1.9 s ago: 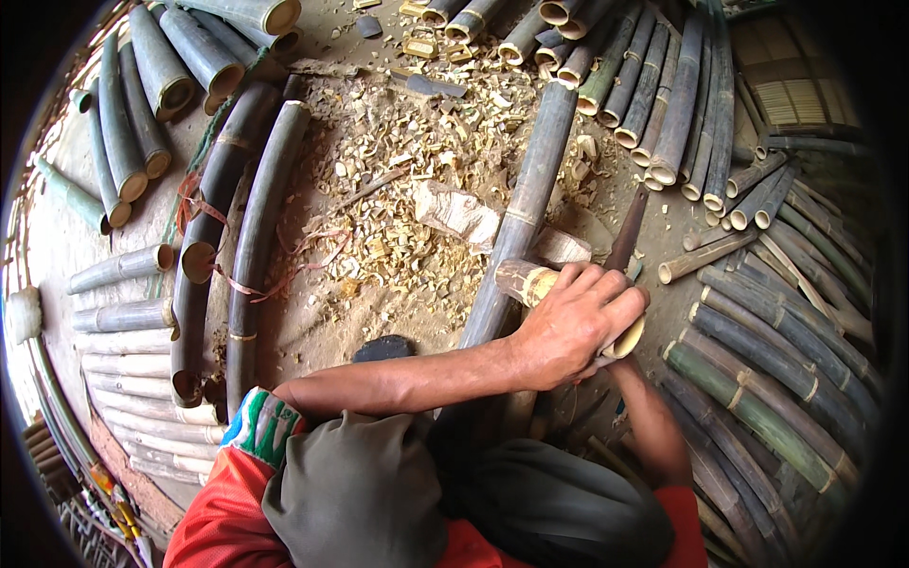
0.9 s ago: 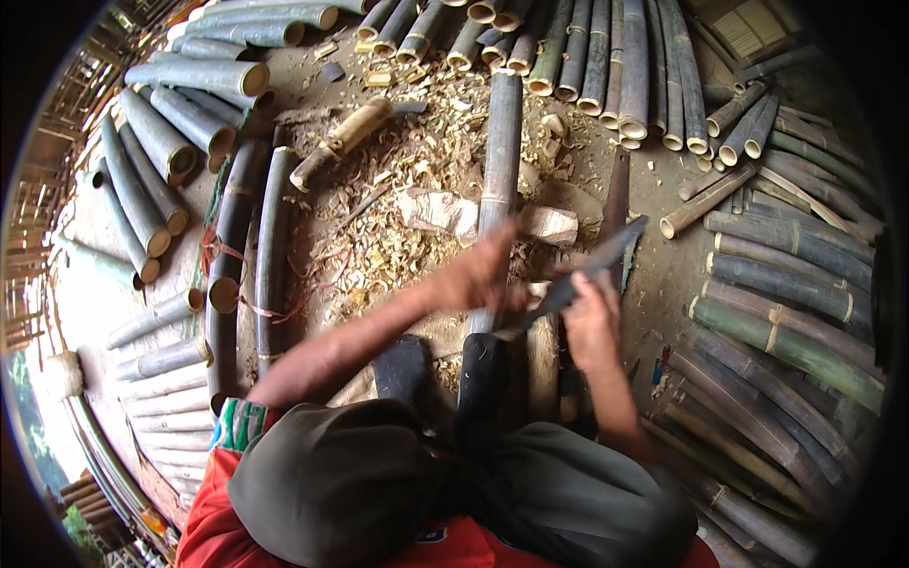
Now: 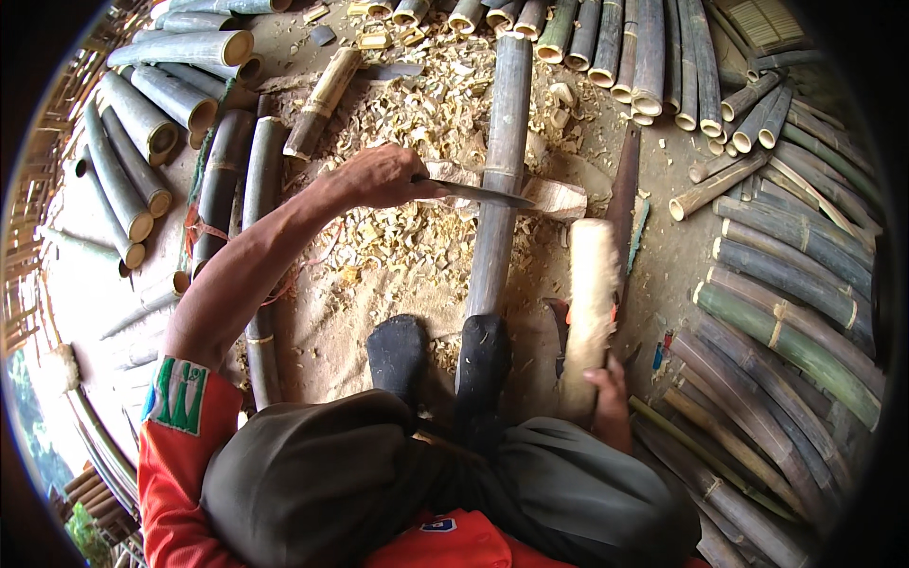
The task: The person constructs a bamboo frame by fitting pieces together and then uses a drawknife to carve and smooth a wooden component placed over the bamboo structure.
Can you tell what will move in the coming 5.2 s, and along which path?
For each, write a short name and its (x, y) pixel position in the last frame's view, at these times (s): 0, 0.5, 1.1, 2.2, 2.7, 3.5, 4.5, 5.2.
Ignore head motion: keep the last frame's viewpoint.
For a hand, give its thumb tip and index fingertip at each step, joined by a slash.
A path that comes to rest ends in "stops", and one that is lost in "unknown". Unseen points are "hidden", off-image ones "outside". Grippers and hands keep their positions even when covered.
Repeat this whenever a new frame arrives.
long straight knife with black handle: (457, 190) (468, 194) (472, 194) (466, 198) (471, 198) (441, 257) (438, 250) (447, 247)
pale wooden club: (589, 315) (614, 262) (613, 176) (533, 210) (672, 220) (597, 243) (542, 286) (531, 366)
left hand: (441, 194)/(417, 192) (445, 196)/(420, 192) (446, 201)/(418, 192) (453, 204)/(431, 205) (427, 180)/(412, 186) (412, 260)/(406, 249) (399, 245)/(401, 240) (395, 241)/(398, 239)
right hand: (590, 373)/(591, 346) (611, 327)/(593, 279) (581, 272)/(617, 198) (554, 242)/(573, 191) (660, 272)/(637, 245) (589, 303)/(606, 262) (590, 296)/(582, 262) (574, 300)/(565, 276)

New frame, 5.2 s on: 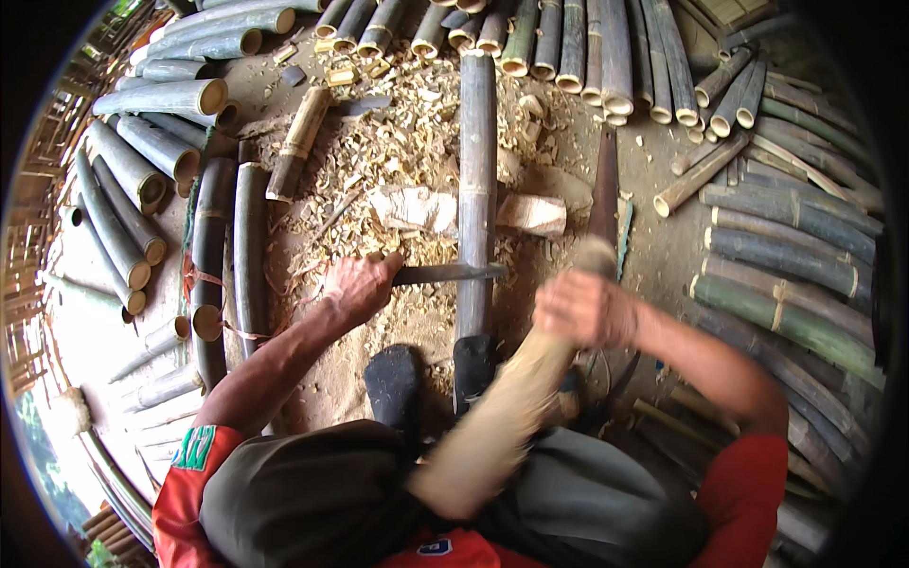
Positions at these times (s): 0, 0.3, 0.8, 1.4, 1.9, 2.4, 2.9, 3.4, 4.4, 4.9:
long straight knife with black handle: (429, 274) (421, 270) (417, 264) (432, 214) (431, 222) (434, 220) (435, 222) (423, 238) (426, 269) (423, 265)
pale wooden club: (518, 383) (514, 377) (536, 262) (606, 196) (592, 171) (601, 137) (574, 139) (573, 187) (506, 325) (506, 302)
left hand: (378, 274)/(381, 272) (382, 269)/(384, 265) (395, 276)/(393, 258) (414, 225)/(392, 223) (410, 231)/(372, 226) (417, 230)/(388, 220) (419, 232)/(383, 229) (396, 240)/(380, 243) (380, 271)/(378, 273) (381, 262)/(377, 265)
right hand: (558, 312)/(545, 290) (560, 304)/(541, 280) (579, 265)/(572, 227) (596, 261)/(603, 215) (577, 258)/(599, 197) (564, 222)/(581, 159) (538, 235)/(556, 191) (568, 251)/(569, 197) (561, 293)/(545, 249) (551, 306)/(529, 267)

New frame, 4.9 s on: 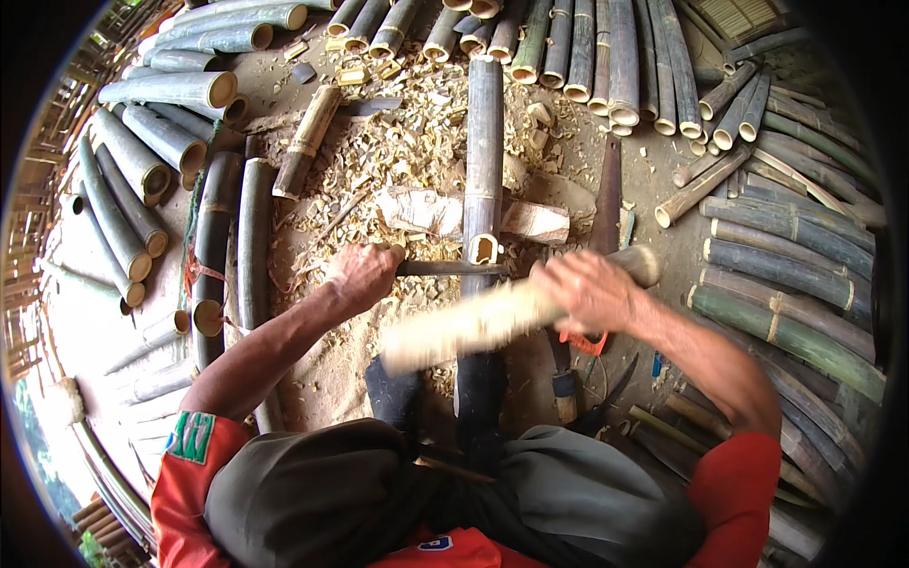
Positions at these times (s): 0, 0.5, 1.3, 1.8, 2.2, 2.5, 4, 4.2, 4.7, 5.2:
long straight knife with black handle: (432, 267) (438, 261) (430, 206) (433, 229) (428, 232) (431, 283) (417, 261) (429, 277) (407, 243) (420, 236)
pale wooden club: (514, 308) (540, 269) (588, 193) (561, 231) (521, 261) (558, 259) (587, 306) (585, 284) (533, 242) (528, 272)
left hand: (391, 262)/(386, 265) (391, 260)/(390, 259) (422, 231)/(410, 239) (408, 237)/(378, 234) (408, 240)/(377, 237) (415, 281)/(389, 272) (424, 267)/(399, 259) (403, 281)/(388, 265) (400, 257)/(368, 251) (408, 243)/(372, 240)
right hand: (557, 313)/(538, 274) (569, 289)/(551, 253) (582, 259)/(595, 205) (549, 296)/(583, 228) (521, 310)/(538, 249) (553, 306)/(567, 245) (580, 361)/(598, 303) (574, 345)/(597, 288) (555, 290)/(565, 232) (540, 314)/(557, 264)

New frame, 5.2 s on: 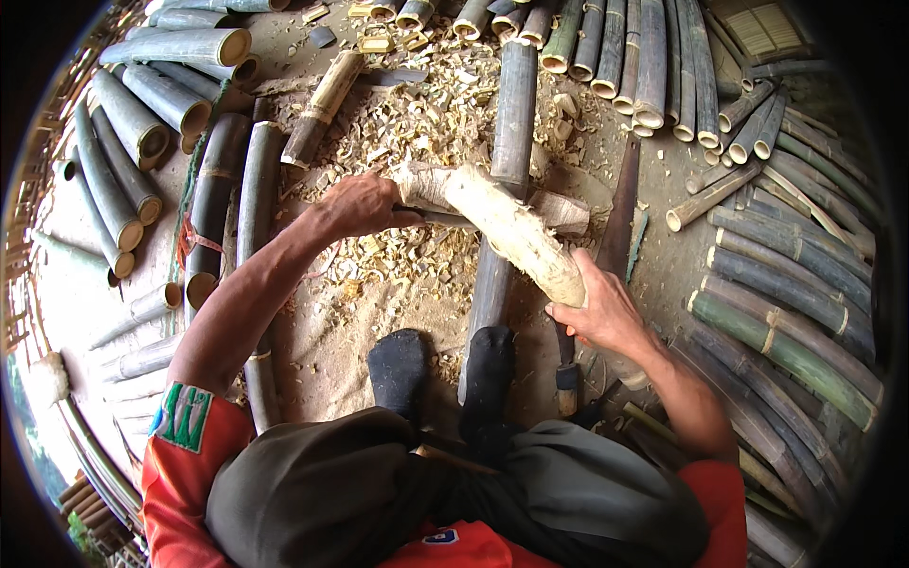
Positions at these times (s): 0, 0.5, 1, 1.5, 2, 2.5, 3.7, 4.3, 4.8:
long straight knife with black handle: (435, 217) (419, 246) (339, 194) (326, 203) stops
pale wooden club: (543, 263) (566, 269) (667, 259) (657, 254) stops
curved carving knife: (567, 369) (567, 369) (567, 369) (569, 361) (636, 377) (553, 292) (515, 240) (466, 274) (495, 288)
left hand: (421, 224)/(381, 217) (392, 245)/(374, 234) (328, 239)/(309, 202) (264, 346)/(257, 329) (175, 323)/(173, 286) (560, 362)/(625, 324) (571, 306)/(587, 229) (408, 332)/(400, 298) (466, 367)/(443, 343)
right hand: (555, 307)/(573, 258) (574, 312)/(599, 258) (669, 281)/(692, 264) (554, 369)/(570, 352) (596, 350)/(590, 336) (536, 314)/(543, 285) (550, 294)/(546, 267) (488, 274)/(457, 283) (499, 279)/(482, 297)

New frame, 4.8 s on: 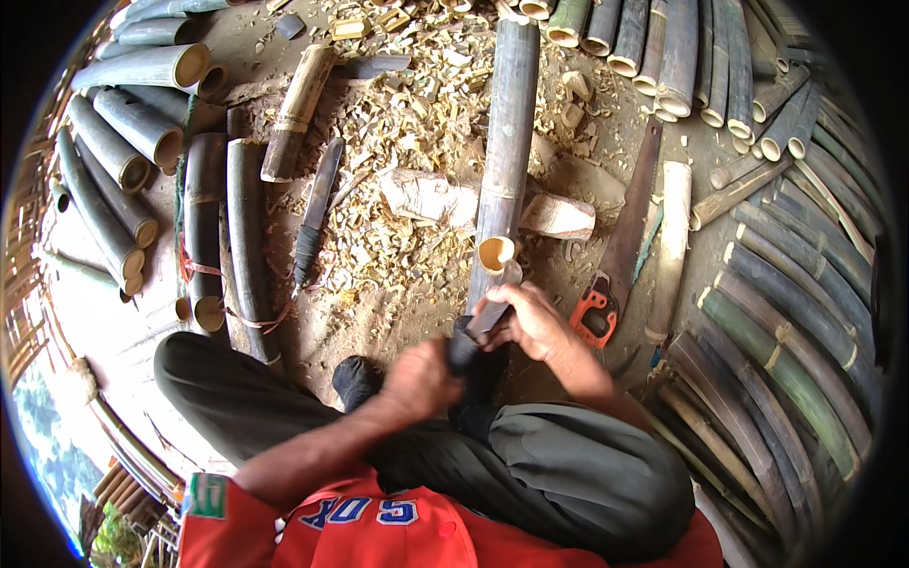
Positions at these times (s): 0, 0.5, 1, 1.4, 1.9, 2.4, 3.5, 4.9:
curved carving knife: (480, 322) (440, 294) (447, 295) (454, 282) (507, 254) (496, 316) (524, 285) (506, 350)
left hand: (461, 373)/(440, 347) (428, 347)/(402, 328) (413, 343)/(388, 321) (409, 308)/(400, 292) (460, 278)/(458, 270) (492, 374)/(473, 365) (529, 376)/(576, 341) (512, 339)/(572, 286)
right hand: (493, 290)/(477, 306) (468, 261)/(455, 271) (460, 267)/(445, 273) (475, 258)/(460, 262) (494, 250)/(478, 249) (499, 287)/(495, 312) (511, 333)/(518, 306) (502, 295)/(503, 297)

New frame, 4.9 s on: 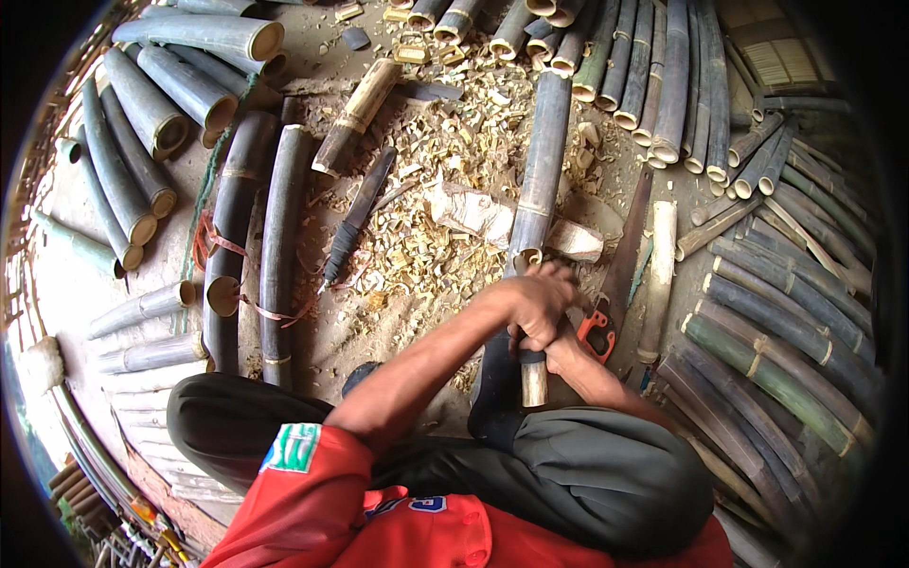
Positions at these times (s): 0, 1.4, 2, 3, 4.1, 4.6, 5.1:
short half-peeled bamboo piece: (355, 116) (579, 241) (577, 254) (410, 277) stops
curved carving knife: (533, 348) (561, 371) (561, 371) (549, 263) (538, 290) (529, 292) (517, 294)
left hand: (535, 341)/(583, 296) (585, 278)/(600, 232) (570, 289)/(586, 237) (589, 303)/(616, 273) (590, 326)/(623, 253) (534, 351)/(566, 284) (457, 317)/(455, 301)
right hand: (522, 304)/(521, 308) (639, 320)/(652, 310) (613, 309)/(624, 302) (577, 284)/(578, 273) (579, 319)/(569, 289) (524, 299)/(505, 297) (513, 293)/(489, 295)

